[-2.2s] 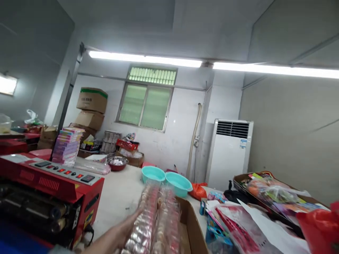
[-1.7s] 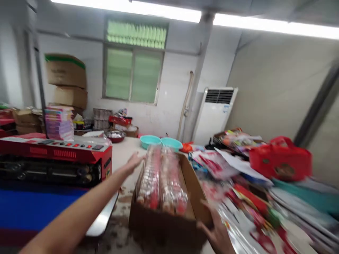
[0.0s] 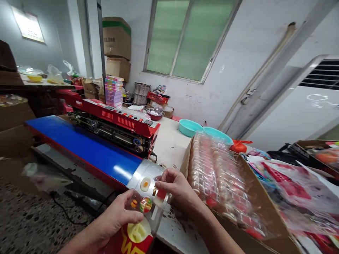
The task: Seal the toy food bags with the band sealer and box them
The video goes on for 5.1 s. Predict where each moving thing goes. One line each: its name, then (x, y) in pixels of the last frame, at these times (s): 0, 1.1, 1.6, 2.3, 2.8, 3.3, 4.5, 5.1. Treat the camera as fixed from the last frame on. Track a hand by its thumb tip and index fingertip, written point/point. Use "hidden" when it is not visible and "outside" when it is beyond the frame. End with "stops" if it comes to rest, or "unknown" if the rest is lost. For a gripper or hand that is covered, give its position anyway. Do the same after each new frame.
clear bag of toy fries and food: (140, 220) hidden hidden (135, 215) (134, 202) (135, 179) hidden hidden

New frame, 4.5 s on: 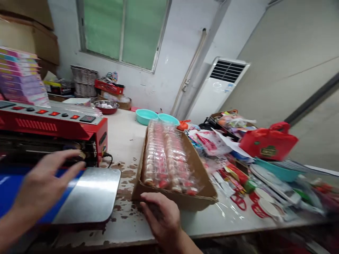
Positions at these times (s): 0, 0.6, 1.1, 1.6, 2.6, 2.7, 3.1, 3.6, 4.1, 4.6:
clear bag of toy fries and food: (184, 188) (184, 188) (188, 174) (87, 222) outside outside outside outside stops
left hand: (78, 164)/(76, 150) (178, 179)/(178, 177) (175, 146)/(165, 144) (94, 189)/(101, 180) (81, 216)/(90, 200) (81, 216)/(91, 201) (85, 213)/(92, 199) (86, 215)/(93, 203) (87, 213)/(93, 203) (89, 216)/(98, 205)
right hand: (144, 206)/(143, 199) (197, 189)/(202, 191) (206, 146)/(209, 147) (129, 160)/(131, 164) (88, 202)/(94, 188) (90, 200)/(94, 191) (96, 190)/(97, 187) (105, 181)/(106, 185) (100, 186)/(103, 182) (95, 200)/(102, 185)

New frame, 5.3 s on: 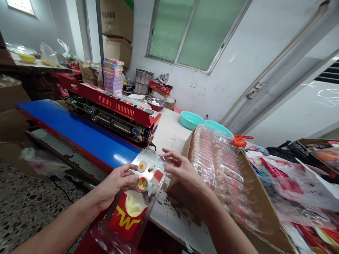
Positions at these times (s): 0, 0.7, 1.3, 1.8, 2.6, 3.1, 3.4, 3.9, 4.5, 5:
clear bag of toy fries and food: (134, 203) (138, 196) (131, 184) (131, 165) hidden hidden hidden hidden hidden hidden
clear bag of toy fries and food: hidden hidden hidden hidden (239, 212) (239, 212) (239, 212) (259, 211) (146, 205) (135, 221)
left hand: (142, 175)/(141, 169) (140, 163)/(136, 152) (143, 145)/(141, 145) (141, 141)/(139, 141) (179, 168)/(184, 156) (216, 189)/(226, 185) (241, 201)/(246, 202) (291, 202)/(268, 170) (164, 190)/(167, 179) (157, 199)/(157, 190)
right hand: (162, 163)/(162, 159) (157, 160)/(157, 163) (153, 152)/(156, 154) (149, 141)/(153, 141) (207, 202)/(212, 194) (255, 233)/(264, 223) (273, 231)/(278, 238) outside/(336, 186) (193, 175)/(186, 175) (173, 201)/(162, 187)

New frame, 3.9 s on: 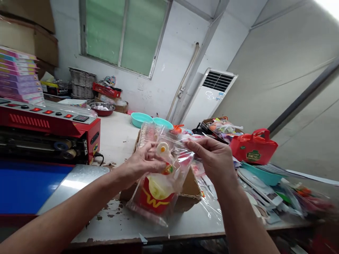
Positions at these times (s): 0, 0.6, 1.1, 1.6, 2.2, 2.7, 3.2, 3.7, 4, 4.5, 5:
clear bag of toy fries and food: (160, 179) (64, 236) outside outside outside outside outside outside outside outside (51, 220)
left hand: (168, 165)/(166, 147) (87, 204)/(98, 188) (78, 219)/(86, 207) (77, 225)/(84, 211) (77, 217)/(90, 205) (76, 220)/(85, 207) (73, 223)/(84, 209) (72, 220)/(84, 207) (73, 217)/(85, 203) (59, 207)/(73, 192) (67, 163)/(70, 164)
right hand: (188, 142)/(189, 145) (122, 172)/(113, 175) (98, 211)/(86, 201) (92, 219)/(86, 213) (102, 188)/(102, 190) (93, 204)/(93, 204) (95, 218)/(94, 207) (97, 201)/(97, 202) (93, 201)/(91, 206) (88, 190)/(98, 187) (80, 166)/(86, 169)

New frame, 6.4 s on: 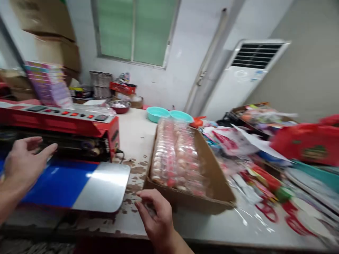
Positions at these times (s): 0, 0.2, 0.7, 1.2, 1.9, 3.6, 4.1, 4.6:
clear bag of toy fries and food: (190, 188) (190, 188) (190, 188) (184, 178) (119, 208) hidden hidden hidden
clear bag of toy fries and food: hidden hidden hidden hidden hidden hidden (186, 155) (192, 145)
right hand: (140, 203)/(141, 196) (194, 218)/(198, 214) (215, 194)/(219, 197) (231, 138)/(229, 142) (134, 161)/(139, 165) (104, 169)/(110, 161) (206, 162)/(205, 156) (208, 131)/(211, 134)

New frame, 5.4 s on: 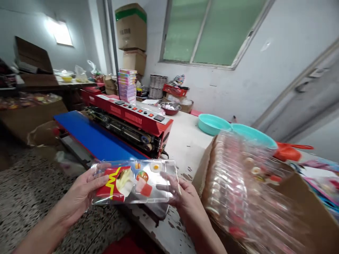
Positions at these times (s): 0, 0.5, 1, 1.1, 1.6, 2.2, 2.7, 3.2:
left hand: (113, 176)/(112, 164) (106, 170)/(107, 171) unknown
right hand: (171, 176)/(163, 177) (172, 178)/(176, 191) (171, 177)/(175, 172) (163, 182)/(167, 172) (167, 188)/(165, 185) (151, 179)/(149, 179) (149, 181)/(150, 176) (149, 177)/(149, 177)

